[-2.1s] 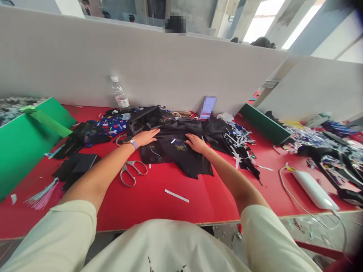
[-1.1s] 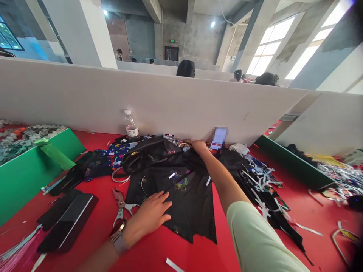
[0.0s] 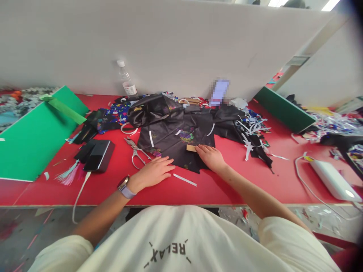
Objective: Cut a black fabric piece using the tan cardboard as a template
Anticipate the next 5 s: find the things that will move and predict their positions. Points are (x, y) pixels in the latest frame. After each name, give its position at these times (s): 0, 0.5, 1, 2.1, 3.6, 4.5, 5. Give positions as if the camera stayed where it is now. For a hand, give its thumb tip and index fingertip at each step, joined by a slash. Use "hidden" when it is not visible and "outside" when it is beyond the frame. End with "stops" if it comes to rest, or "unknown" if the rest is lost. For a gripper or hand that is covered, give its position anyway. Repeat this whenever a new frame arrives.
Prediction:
black satin fabric with colorful print: (178, 141) (181, 139) (186, 139) (188, 139) stops
tan cardboard template: (192, 149) (201, 144) (188, 145) (203, 149) (188, 148) (172, 149) (172, 149)
narrow white strip: (151, 139) (151, 139) (151, 139) (151, 139) (152, 145) (159, 147) (207, 141)
left hand: (170, 173)/(175, 167) (162, 172)/(165, 167) (164, 158)/(171, 154) (158, 161)/(160, 160) (147, 144)/(150, 146) (155, 144)/(159, 143) (187, 149)/(190, 141)
right hand: (201, 153)/(196, 148) (208, 147)/(204, 142) (198, 149)/(194, 143) (210, 151)/(206, 146) (197, 149)/(192, 145) (174, 151)/(174, 145) (211, 137)/(206, 141)

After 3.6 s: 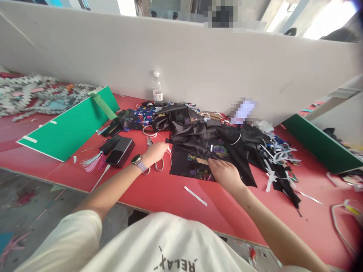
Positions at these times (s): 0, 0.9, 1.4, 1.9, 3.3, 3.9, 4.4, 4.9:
tan cardboard template: (204, 162) (188, 160) stops
large metal scissors: (150, 145) (150, 145) (150, 145) (151, 150) (188, 157) (190, 152) stops
narrow white strip: (168, 151) (178, 155) (228, 160) hidden hidden hidden hidden hidden
left hand: (163, 149)/(166, 151) (172, 151)/(176, 150) (205, 164)/(210, 157) (150, 157)/(146, 157) (174, 159)/(173, 161) (180, 156)/(177, 156) (182, 157)/(180, 157) (176, 155)/(175, 155)
right hand: (213, 166)/(208, 160) (190, 162)/(190, 156) (231, 156)/(224, 159) unknown

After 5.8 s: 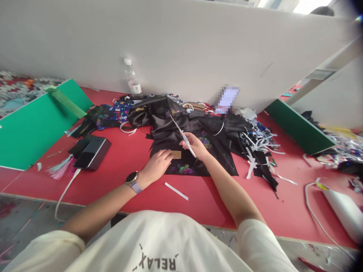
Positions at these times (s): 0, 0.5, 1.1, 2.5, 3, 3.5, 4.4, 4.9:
black satin fabric with colorful print: (190, 145) (190, 145) (190, 145) (188, 151) (186, 155) (191, 157) stops
tan cardboard template: (175, 154) (175, 154) (174, 154) (162, 163) stops
large metal scissors: (184, 136) (184, 137) (183, 137) (205, 200) (194, 200) (197, 202) (194, 195) (193, 192)
left hand: (170, 162)/(174, 157) (169, 162)/(173, 157) (168, 162)/(173, 156) (182, 175)/(178, 178) (181, 173)/(178, 177) (176, 174)/(177, 177) (208, 148)/(212, 150) (186, 160)/(186, 164)
right hand: (181, 143)/(182, 137) (182, 144)/(182, 137) (181, 146)/(182, 138) (211, 193)/(200, 211) (200, 189)/(192, 213) (202, 189)/(194, 213) unknown

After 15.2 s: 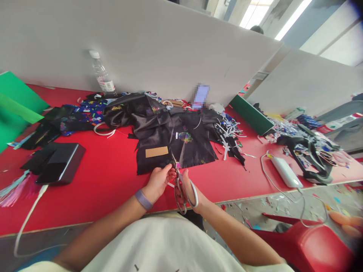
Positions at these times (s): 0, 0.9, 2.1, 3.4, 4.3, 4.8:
right hand: (185, 167)/(178, 190) (185, 166)/(177, 190) (183, 166)/(178, 190) (185, 163)/(175, 183) (182, 161)/(173, 180) (181, 161)/(176, 181)

